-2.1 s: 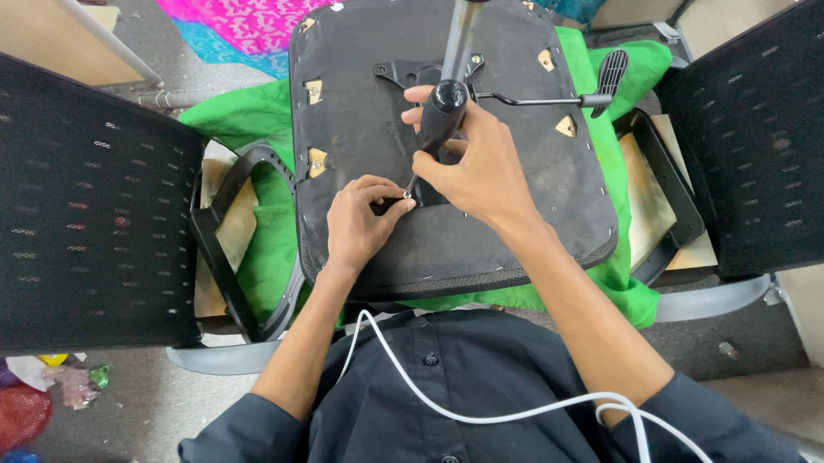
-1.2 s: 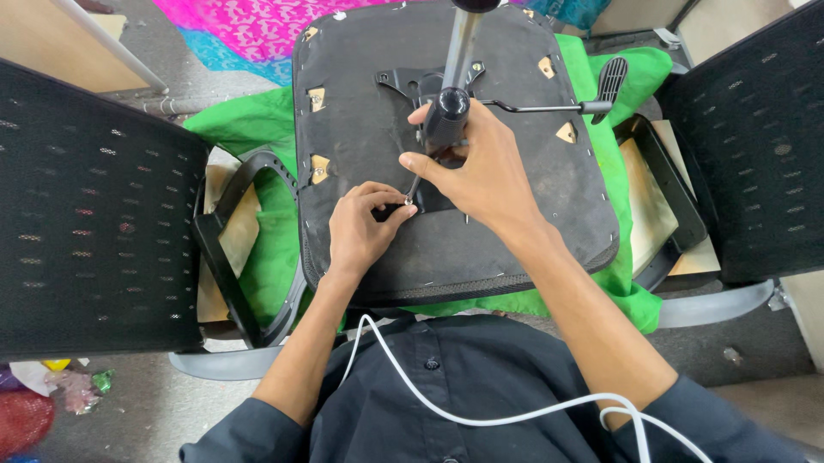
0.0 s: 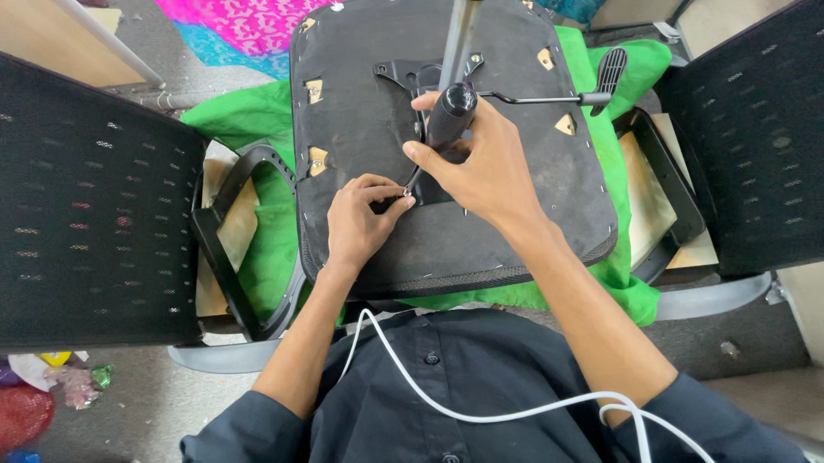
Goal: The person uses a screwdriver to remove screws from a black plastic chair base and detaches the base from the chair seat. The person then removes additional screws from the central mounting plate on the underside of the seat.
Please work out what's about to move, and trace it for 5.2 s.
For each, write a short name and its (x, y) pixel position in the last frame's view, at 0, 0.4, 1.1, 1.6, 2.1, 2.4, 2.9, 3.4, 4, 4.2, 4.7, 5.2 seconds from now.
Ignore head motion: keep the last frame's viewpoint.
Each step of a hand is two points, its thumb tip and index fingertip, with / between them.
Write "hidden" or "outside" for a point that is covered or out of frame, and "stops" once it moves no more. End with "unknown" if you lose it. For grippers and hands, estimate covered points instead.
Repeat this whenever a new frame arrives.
right hand: (409, 147)/(419, 105) (423, 156)/(411, 99) (417, 147)/(420, 101) (416, 152)/(414, 98) (416, 153)/(429, 112) (411, 154)/(415, 101) (418, 157)/(408, 101) (421, 161)/(408, 101) (413, 154)/(418, 108) (412, 152)/(414, 92) (417, 150)/(415, 87) (409, 146)/(425, 99)

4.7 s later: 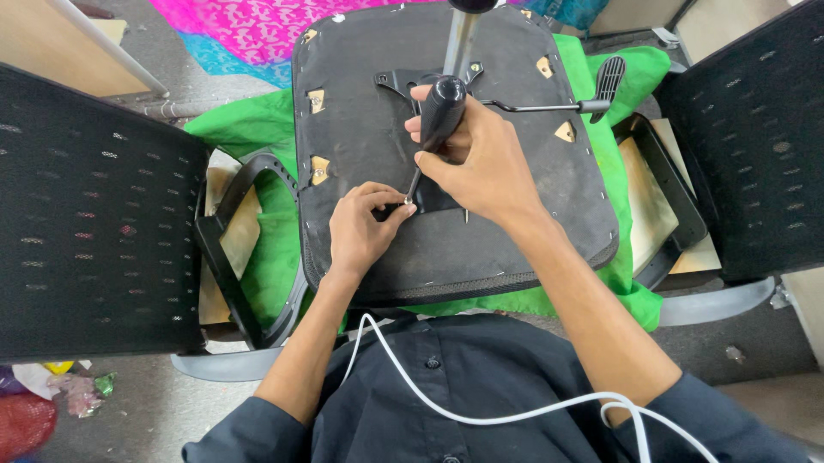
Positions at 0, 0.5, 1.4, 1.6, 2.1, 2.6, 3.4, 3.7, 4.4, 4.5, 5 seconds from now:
black-handled screwdriver: (433, 138) (427, 136) (433, 131) (436, 134) (447, 146) (443, 143) (444, 146) (443, 147) (442, 145) (442, 143) (449, 149)
right hand: (419, 156)/(418, 94) (412, 153)/(427, 106) (421, 112)/(431, 90) (424, 112)/(439, 84) (429, 133)/(442, 108) (429, 154)/(422, 101) (428, 153)/(457, 122) (449, 158)/(443, 133) (434, 145)/(437, 117) (446, 154)/(439, 111) (452, 165)/(441, 139)

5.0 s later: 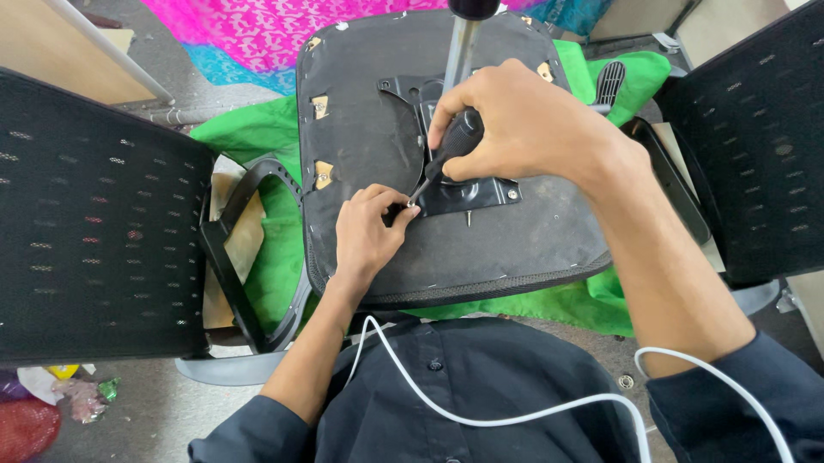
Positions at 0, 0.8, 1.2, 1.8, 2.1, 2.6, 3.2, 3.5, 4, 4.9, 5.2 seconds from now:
black-handled screwdriver: (449, 150) (492, 167) (487, 198) (491, 192) stops
right hand: (452, 166)/(441, 140) (534, 163)/(530, 165) (519, 187)/(525, 187) stops

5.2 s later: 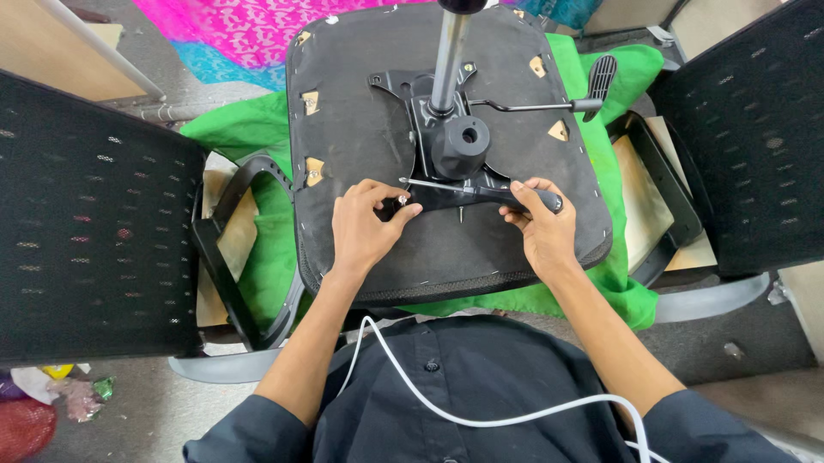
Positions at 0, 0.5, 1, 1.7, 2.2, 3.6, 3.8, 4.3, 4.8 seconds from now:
black-handled screwdriver: (487, 193) (486, 193) (484, 192) (485, 191) (485, 191) (485, 189) (484, 189) (487, 187) (536, 176)
long silver bolt: (402, 199) (402, 197) (402, 198) (372, 169) (388, 170) stops
left hand: (415, 210)/(403, 200) (414, 203)/(397, 201) (412, 202)/(398, 200) (378, 176)/(368, 166) (379, 175)/(380, 169) (457, 216)/(446, 216) (457, 215)/(447, 215) (379, 167)/(374, 166) (377, 185)/(374, 181)
right hand: (519, 187)/(525, 187) (520, 187)/(526, 187) (519, 185)/(525, 187) (518, 185)/(526, 186) (518, 185)/(526, 186) (518, 184)/(526, 185) (518, 185)/(525, 184) (520, 184)/(528, 184) (564, 155)/(566, 146)

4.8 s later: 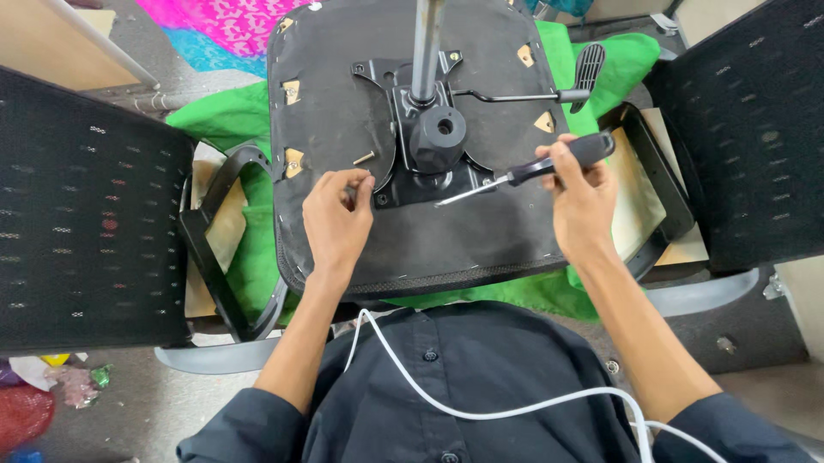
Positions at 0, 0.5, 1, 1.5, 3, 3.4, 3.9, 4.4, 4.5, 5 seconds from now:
black-handled screwdriver: (532, 170) (536, 123) (528, 129) (532, 130) (524, 125) (532, 130) (531, 128) (526, 127) stops
left hand: (369, 179)/(366, 175) (440, 215)/(438, 211) stops
right hand: (560, 149)/(563, 139) (533, 107)/(553, 80) (517, 117)/(536, 89) (524, 116)/(542, 89) (572, 56)/(539, 75) (587, 57)/(537, 90) (607, 50)/(540, 84) (600, 69)/(534, 87) (608, 67)/(534, 87) (558, 79)/(542, 75)

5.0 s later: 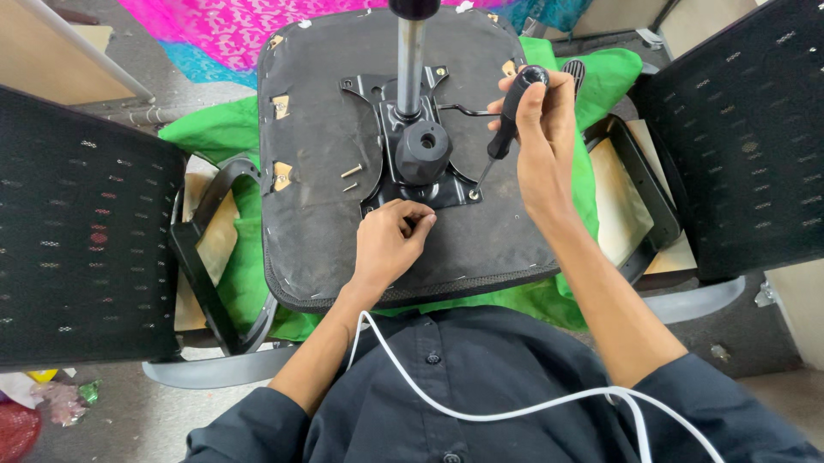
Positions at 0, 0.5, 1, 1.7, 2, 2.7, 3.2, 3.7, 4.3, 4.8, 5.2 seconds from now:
left hand: (432, 219)/(430, 215) (433, 220)/(431, 216) (433, 220)/(431, 215) (433, 219)/(431, 215) (449, 232)/(450, 211) (473, 212)/(478, 177) (471, 211)/(475, 179) stops
right hand: (537, 88)/(522, 84) (504, 101)/(518, 75) (478, 122)/(506, 73) (483, 146)/(499, 107) (505, 141)/(517, 87) (499, 138)/(519, 84) (497, 136)/(518, 85) (486, 143)/(503, 103) (494, 139)/(512, 93) (503, 139)/(516, 89) (504, 143)/(521, 92)

